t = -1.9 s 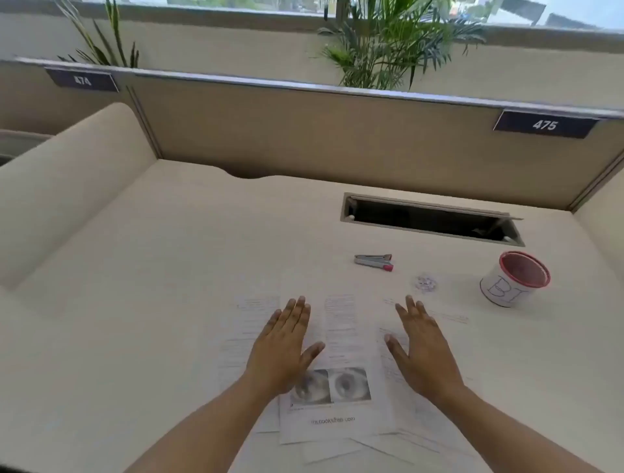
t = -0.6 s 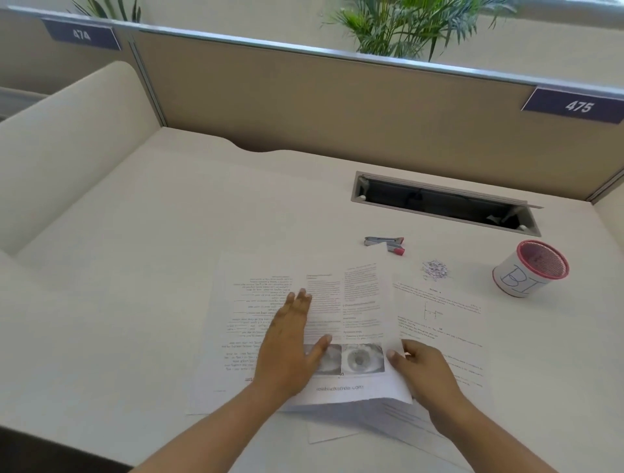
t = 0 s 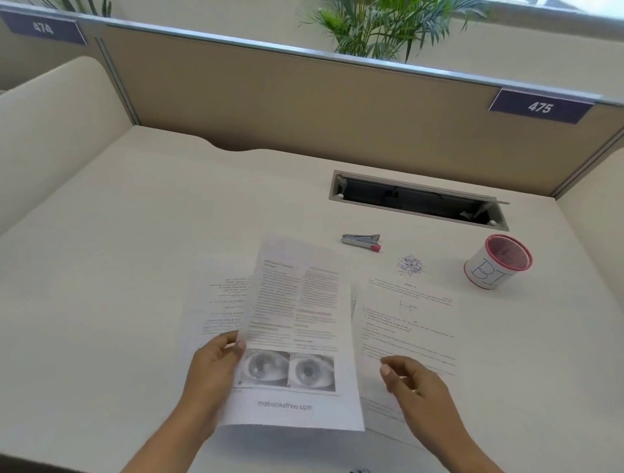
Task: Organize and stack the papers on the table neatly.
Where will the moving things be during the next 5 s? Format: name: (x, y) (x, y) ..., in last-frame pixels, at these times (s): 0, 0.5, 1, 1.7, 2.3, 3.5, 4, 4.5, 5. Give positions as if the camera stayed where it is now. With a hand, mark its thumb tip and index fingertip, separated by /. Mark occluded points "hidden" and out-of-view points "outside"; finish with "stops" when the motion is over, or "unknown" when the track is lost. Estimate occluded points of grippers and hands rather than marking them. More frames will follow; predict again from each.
sheet with eye photos: (295, 336) (281, 334) (285, 335) (283, 339) (283, 333) hidden hidden hidden hidden
sheet with line diagrams: (407, 346) (411, 361) (413, 366) (417, 366) (439, 337) (360, 344) (368, 344) (431, 330) (421, 341)
hole-punched text sheet: (219, 312) (219, 312) (219, 312) (219, 312) (219, 312) (219, 312) (219, 312) (219, 312) (237, 334)
left hand: (243, 342)/(254, 336) (230, 351)/(240, 341) (234, 348)/(242, 338) (234, 352)/(243, 341) (234, 347)/(244, 337) (295, 339)/(306, 332) (302, 337)/(311, 334) (345, 395)/(346, 387) (229, 343)/(175, 340)
right hand: (382, 367)/(379, 363) (422, 388)/(472, 397) (426, 394)/(459, 392) (456, 392)/(461, 386) (484, 383)/(473, 369) (404, 373)/(397, 364) (410, 364)/(399, 355) (464, 365)/(455, 356) (453, 371)/(449, 368)

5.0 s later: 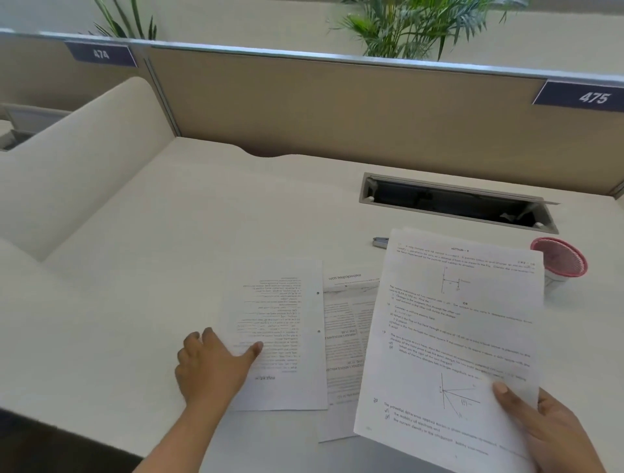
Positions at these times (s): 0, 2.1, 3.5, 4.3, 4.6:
hole-punched text sheet: (270, 332) hidden (317, 337) (408, 324) (435, 297)
two-column text sheet: (349, 346) hidden (410, 316) hidden hidden
left hand: (260, 342)/(210, 337) (335, 318)/(341, 312) (272, 327)/(278, 321) (331, 316)/(332, 302) (354, 329)/(350, 309)
right hand: (493, 381)/(488, 378) (446, 329)/(425, 356) (427, 351)/(421, 344) (473, 327)/(418, 342) (419, 327)/(406, 317)

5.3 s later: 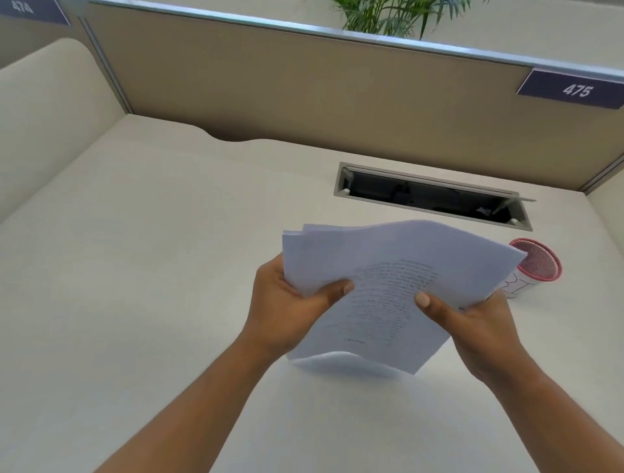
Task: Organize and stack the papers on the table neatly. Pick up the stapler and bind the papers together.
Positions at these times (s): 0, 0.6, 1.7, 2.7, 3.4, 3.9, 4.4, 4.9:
hole-punched text sheet: (382, 293) (390, 289) (400, 271) (407, 262) (346, 343) (335, 343) stops
left hand: (351, 284)/(334, 249) (326, 213)/(355, 225) (364, 242)/(359, 227) (361, 255)/(362, 239) (321, 281)/(324, 287) (312, 288)/(322, 285) (312, 282)/(320, 287) (314, 283)/(320, 285)
right hand: (419, 290)/(427, 260) (427, 292)/(442, 260) (433, 273)/(449, 237) (445, 269)/(463, 237) (380, 318)/(375, 315) (378, 249)/(381, 229) (379, 237)/(383, 221) (366, 228)/(362, 211)

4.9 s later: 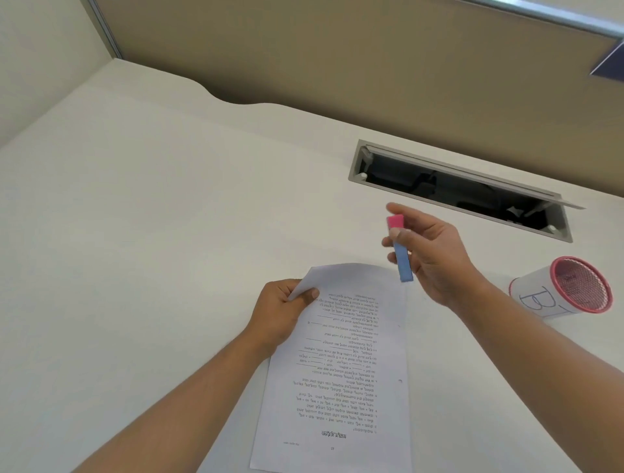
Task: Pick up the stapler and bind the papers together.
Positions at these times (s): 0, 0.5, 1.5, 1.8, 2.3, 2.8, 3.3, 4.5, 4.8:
small stapler with pink tips: (401, 249) (359, 271) (343, 272) (341, 271) (336, 274) (331, 274) (350, 260) (372, 229) (373, 235)
left hand: (318, 289)/(324, 292) (318, 289)/(326, 293) (310, 285)/(320, 277) (312, 286)/(322, 278) (312, 286)/(321, 283) (313, 286)/(321, 283) (312, 286)/(320, 280) (312, 287)/(321, 284) (318, 298)/(324, 278)
right hand: (389, 233)/(385, 210) (338, 284)/(335, 255) (329, 288)/(324, 264) (328, 285)/(322, 263) (321, 286)/(318, 270) (317, 279)/(326, 273) (335, 273)/(336, 251) (385, 240)/(392, 216) (396, 289)/(395, 280)

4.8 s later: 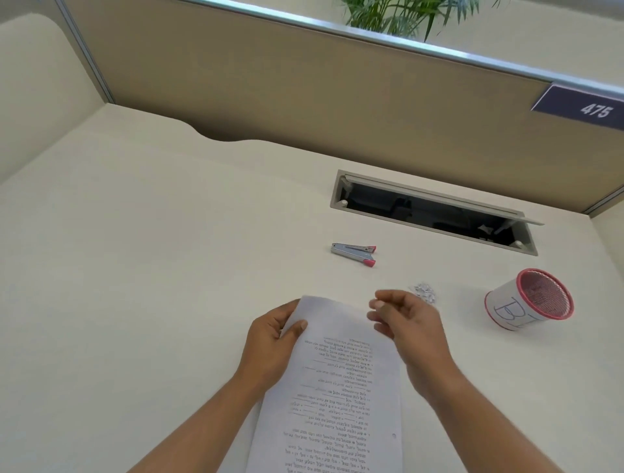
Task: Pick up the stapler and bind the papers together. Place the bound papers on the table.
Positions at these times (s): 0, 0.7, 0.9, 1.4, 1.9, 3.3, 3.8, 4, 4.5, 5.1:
hole-punched text sheet: (331, 390) outside outside outside outside outside outside outside outside (275, 367)
left hand: (306, 319)/(310, 300) (346, 443)/(366, 440) outside outside outside outside outside outside (310, 442)/(340, 459) (194, 268)/(193, 251)
right hand: (377, 306)/(376, 298) outside/(383, 455) outside outside outside outside outside outside outside (323, 472)/(318, 402)

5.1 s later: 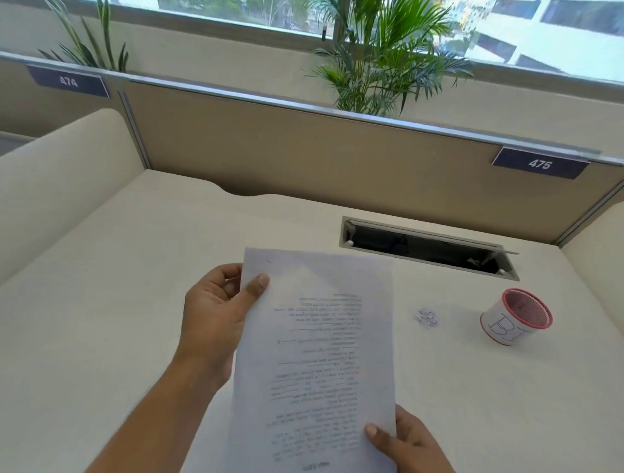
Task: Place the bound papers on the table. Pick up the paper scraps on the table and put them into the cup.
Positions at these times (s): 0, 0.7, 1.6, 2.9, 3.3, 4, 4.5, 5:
hole-punched text sheet: (317, 366) (289, 265) (291, 245) stops
left hand: (269, 279)/(261, 270) (248, 293)/(245, 285) (255, 271)/(244, 270) (354, 372)/(336, 366) (368, 358)/(345, 346) (369, 362)/(352, 334) stops
right hand: (367, 437)/(351, 398) (326, 302)/(320, 301) (315, 285)/(322, 273) (404, 400)/(412, 372) (424, 382)/(420, 361) (425, 320)/(424, 303) (428, 315)/(424, 318) (431, 313)/(428, 314)

